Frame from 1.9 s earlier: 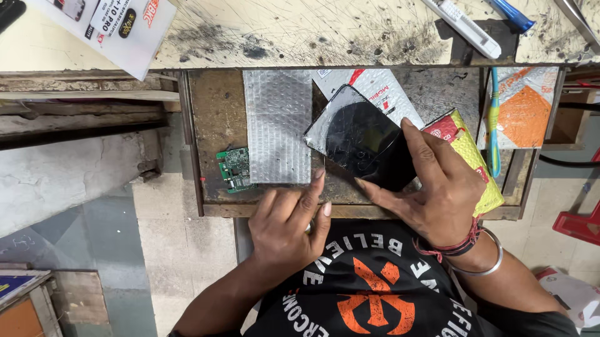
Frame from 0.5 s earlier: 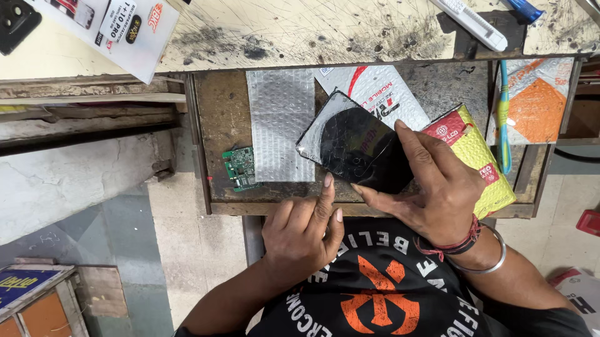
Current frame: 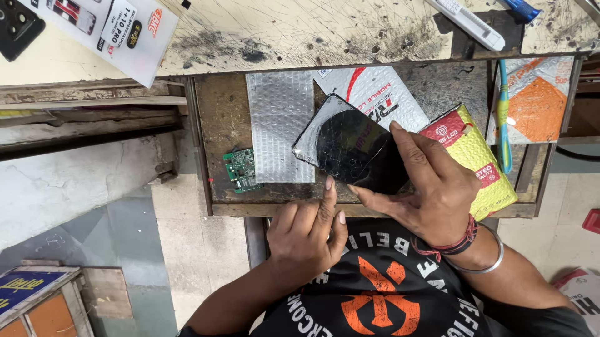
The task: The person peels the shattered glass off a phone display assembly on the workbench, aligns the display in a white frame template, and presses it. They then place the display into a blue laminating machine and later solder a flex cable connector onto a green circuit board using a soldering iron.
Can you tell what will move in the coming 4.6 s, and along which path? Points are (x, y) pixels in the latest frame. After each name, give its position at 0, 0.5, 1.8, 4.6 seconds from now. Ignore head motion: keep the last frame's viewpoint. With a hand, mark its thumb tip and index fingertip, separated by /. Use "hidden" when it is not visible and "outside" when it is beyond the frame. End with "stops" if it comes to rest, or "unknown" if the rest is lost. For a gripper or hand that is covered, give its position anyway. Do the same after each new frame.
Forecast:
cracked phone display assembly: (356, 148) (429, 84) (434, 99) hidden
left hand: (339, 212)/(332, 181) (350, 226)/(359, 202) (313, 138)/(297, 98) outside
right hand: (357, 189)/(397, 127) (396, 151)/(481, 69) (461, 125)/(480, 94) unknown

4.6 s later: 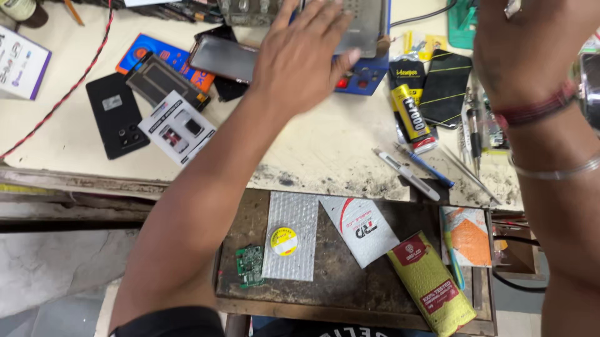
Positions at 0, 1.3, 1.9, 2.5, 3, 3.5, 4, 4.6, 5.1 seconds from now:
cracked phone display assembly: hidden (526, 27) (501, 33) (466, 8) (475, 33) (475, 79) (476, 81) (473, 85) (405, 49)
blue laminating machine: (345, 42) (332, 46) (339, 60) (348, 63) stops
left hand: (358, 49)/(347, 7) (302, 36)/(282, 33) (304, 80)/(283, 82) (318, 111)/(303, 75) (321, 87)/(312, 51) (323, 86)/(321, 50) (325, 89)/(321, 50) (325, 90)/(323, 47) (298, 58)/(299, 39)
right hand: (512, 1)/outside (523, 75)/(521, 55) (526, 106)/(529, 91) (519, 118)/(523, 101) (515, 114)/(521, 102) (509, 121)/(514, 106) (515, 123)/(522, 111) (510, 129)/(518, 117) (464, 87)/(451, 60)

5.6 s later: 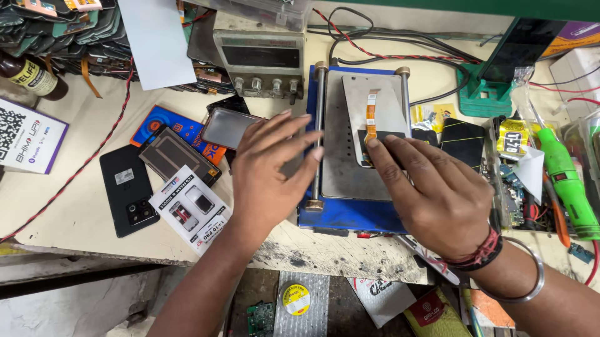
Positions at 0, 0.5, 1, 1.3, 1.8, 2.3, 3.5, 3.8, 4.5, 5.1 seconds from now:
cracked phone display assembly: (375, 122) (365, 131) (364, 134) (365, 133) (365, 131) (363, 130) (352, 132) stops
left hand: (315, 148)/(316, 131) (324, 156)/(326, 147) (323, 161)/(325, 144) (329, 196)/(330, 176) (384, 249)/(381, 221) (372, 232)/(381, 212) (183, 285)/(174, 270) (280, 299)/(282, 281) (330, 232)/(327, 226) (308, 329)/(278, 282)
right hand: (393, 165)/(371, 136) (372, 192)/(361, 157) (366, 166)/(358, 95) (368, 168)/(352, 106) (366, 168)/(355, 105) (363, 162)/(352, 103) outside outside outside outside

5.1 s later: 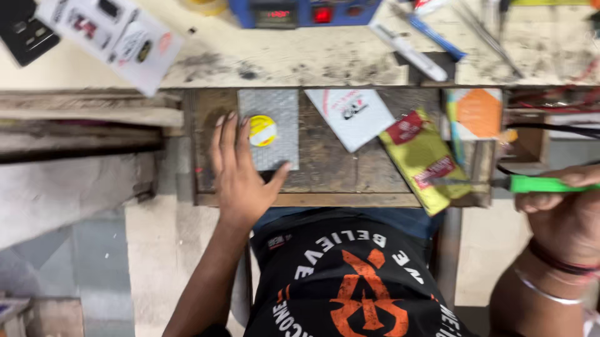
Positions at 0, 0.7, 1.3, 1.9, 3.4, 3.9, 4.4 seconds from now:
green circuit board: (224, 162) (224, 162) (224, 186) (354, 132) hidden hidden hidden
green soldering iron: (548, 184) (465, 155) (475, 153) (490, 164) (510, 159) (510, 143) (506, 156)
metal tweezers: (489, 39) (489, 39) (489, 39) (489, 39) hidden hidden (362, 100)
round yellow lid: (262, 130) (279, 161) stops
white padded pouch with red logo: (352, 115) (352, 115) (352, 115) (356, 136) (332, 145) stops
left hand: (287, 164)/(249, 121) (297, 191)/(265, 150) (235, 194)/(218, 164) (354, 150)/(350, 96) (451, 72)/(471, 56) (456, 59)/(469, 53) (382, 87)/(377, 79)
right hand: outside/(568, 198) (502, 148)/(487, 159) (510, 150)/(494, 158) (531, 175)/(499, 171) (529, 177)/(519, 161) (523, 161)/(512, 147) (529, 162)/(509, 151)

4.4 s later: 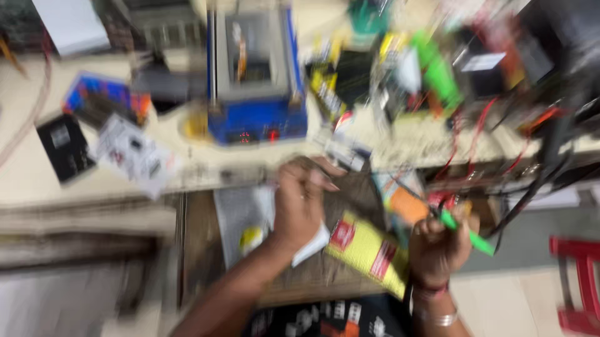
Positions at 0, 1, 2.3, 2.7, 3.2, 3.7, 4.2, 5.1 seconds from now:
green soldering iron: (452, 222) (388, 227) (379, 229) (378, 229) (376, 228) (374, 227) (365, 229) (370, 226)
metal tweezers: (305, 183) (273, 233) (267, 234) (265, 234) (264, 234) stops
left hand: (322, 174)/(318, 169) (289, 236)/(282, 231) (287, 238)/(281, 234) (285, 237)/(278, 236) (285, 238)/(278, 236) (285, 237)/(277, 237) (279, 240)/(270, 238) (281, 239)/(274, 236)
right hand: (471, 225)/(452, 217) (391, 219)/(390, 220) (379, 219)/(381, 228) (377, 217)/(381, 227) (374, 216)/(376, 227) (373, 217)/(375, 226) (362, 218)/(362, 229) (368, 216)/(369, 230)

